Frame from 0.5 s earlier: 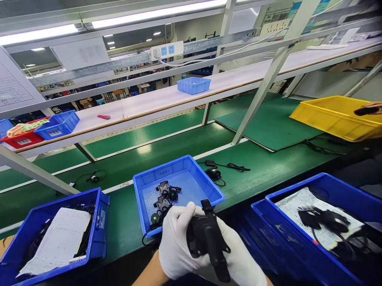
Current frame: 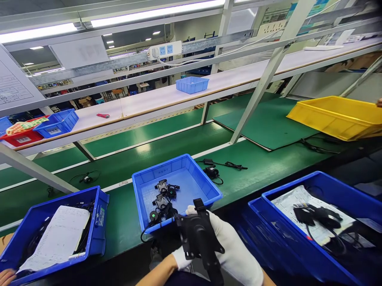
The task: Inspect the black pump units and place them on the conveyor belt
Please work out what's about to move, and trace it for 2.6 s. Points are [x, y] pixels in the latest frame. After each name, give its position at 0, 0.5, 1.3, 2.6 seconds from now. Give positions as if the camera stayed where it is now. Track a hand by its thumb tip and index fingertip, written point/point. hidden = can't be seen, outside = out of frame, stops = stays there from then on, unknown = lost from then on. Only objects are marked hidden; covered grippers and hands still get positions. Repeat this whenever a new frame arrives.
black pump with power cord: [200, 236] [197, 226] [197, 205] [197, 226]
right hand: [189, 247]/[184, 223] [190, 230]/[184, 214] [190, 216]/[189, 206] [214, 250]/[207, 225]

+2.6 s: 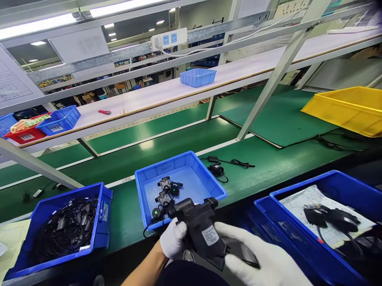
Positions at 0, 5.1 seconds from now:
black pump with power cord: [200, 228] [146, 148]
left hand: [188, 219]/[204, 213] [126, 154]/[126, 156]
right hand: [217, 254]/[210, 227] [145, 151]/[148, 151]

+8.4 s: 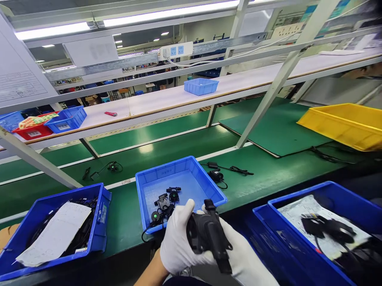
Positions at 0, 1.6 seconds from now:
black pump with power cord: [208, 234] [249, 225]
left hand: [215, 257]/[191, 200] [212, 261]/[204, 251]
right hand: [200, 247]/[198, 212] [246, 228]/[246, 203]

